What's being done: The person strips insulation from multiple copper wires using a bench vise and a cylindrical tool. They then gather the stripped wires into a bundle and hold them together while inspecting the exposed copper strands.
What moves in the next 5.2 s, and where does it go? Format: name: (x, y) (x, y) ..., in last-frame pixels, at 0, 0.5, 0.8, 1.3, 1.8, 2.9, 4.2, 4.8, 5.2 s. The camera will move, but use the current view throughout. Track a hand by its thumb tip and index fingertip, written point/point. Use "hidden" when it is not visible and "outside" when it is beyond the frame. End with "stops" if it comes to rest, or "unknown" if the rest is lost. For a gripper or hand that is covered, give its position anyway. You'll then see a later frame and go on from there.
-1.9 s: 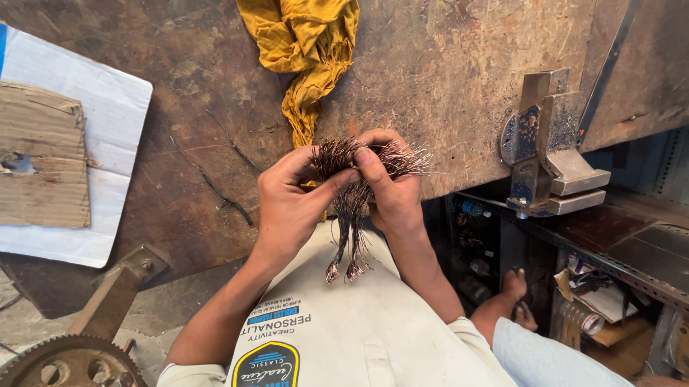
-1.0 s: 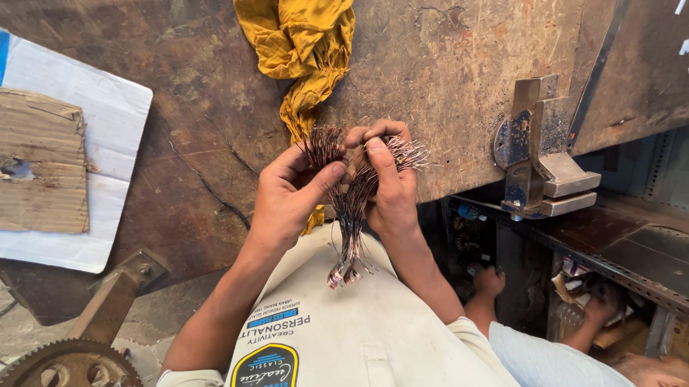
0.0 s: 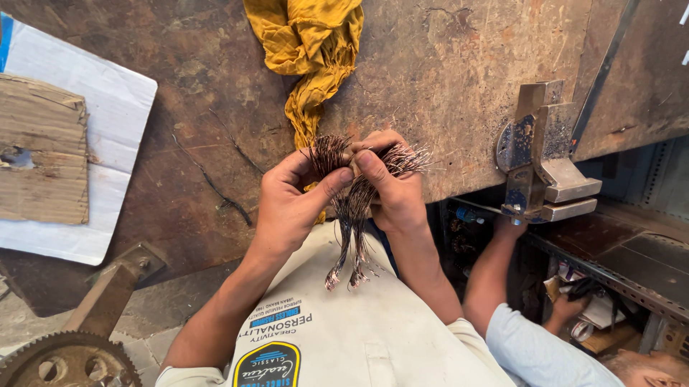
right hand: (363, 158)/(367, 149) (368, 151)/(368, 141) (364, 149)/(361, 134) (370, 152)/(364, 131) (382, 144)/(374, 138) (373, 150)/(373, 140) (356, 166)/(360, 152) (370, 150)/(372, 139) (365, 148)/(363, 138)

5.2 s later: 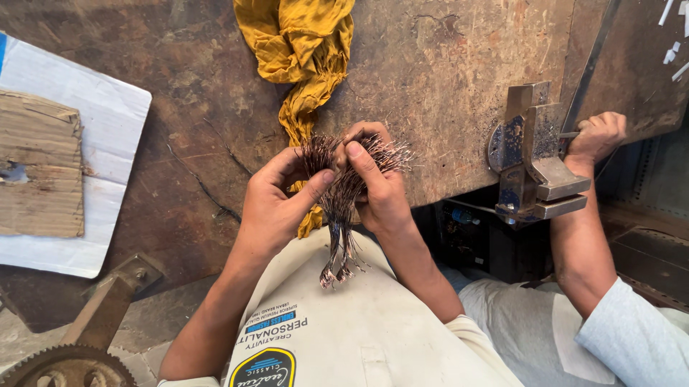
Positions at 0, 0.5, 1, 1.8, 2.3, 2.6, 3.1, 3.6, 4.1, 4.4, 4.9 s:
right hand: (354, 149)/(353, 139) (342, 157)/(340, 148) (350, 153)/(348, 145) (361, 154)/(341, 131) (340, 154)/(341, 146) (339, 157)/(343, 146) (349, 152)/(347, 142) (340, 154)/(339, 144) (341, 158)/(337, 124) (341, 158)/(343, 149) (350, 148)/(339, 129)

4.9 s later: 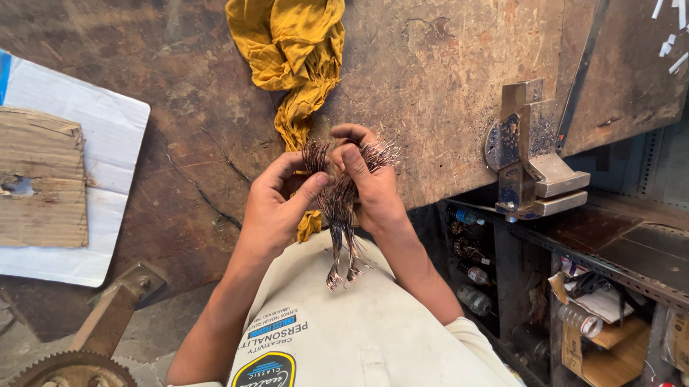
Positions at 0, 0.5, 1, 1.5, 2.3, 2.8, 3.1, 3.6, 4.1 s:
right hand: (348, 150)/(337, 131) (339, 164)/(342, 152) (340, 157)/(338, 139) (339, 162)/(334, 133) (338, 159)/(338, 151) (336, 167)/(337, 149) (345, 156)/(345, 147) (353, 153)/(349, 148) (344, 165)/(342, 148)

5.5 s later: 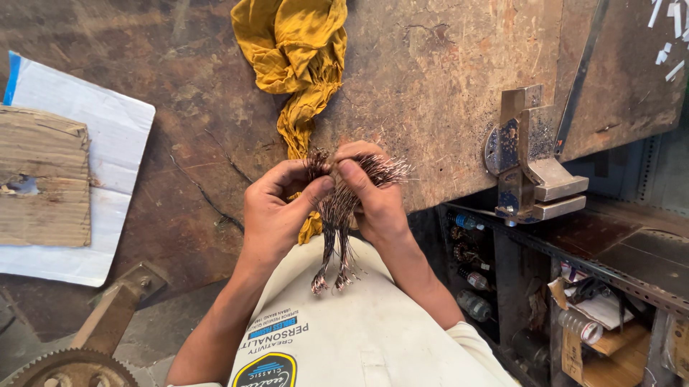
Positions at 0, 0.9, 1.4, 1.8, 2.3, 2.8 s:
left hand: (325, 184)/(322, 167) (326, 174)/(325, 165) (318, 171)/(319, 165) (320, 175)/(319, 161) (321, 179)/(320, 163) (325, 179)/(323, 164)
right hand: (346, 168)/(347, 157) (346, 163)/(344, 156) (342, 160)/(343, 152) (350, 153)/(349, 145) (344, 161)/(342, 143) (351, 149)/(349, 149)

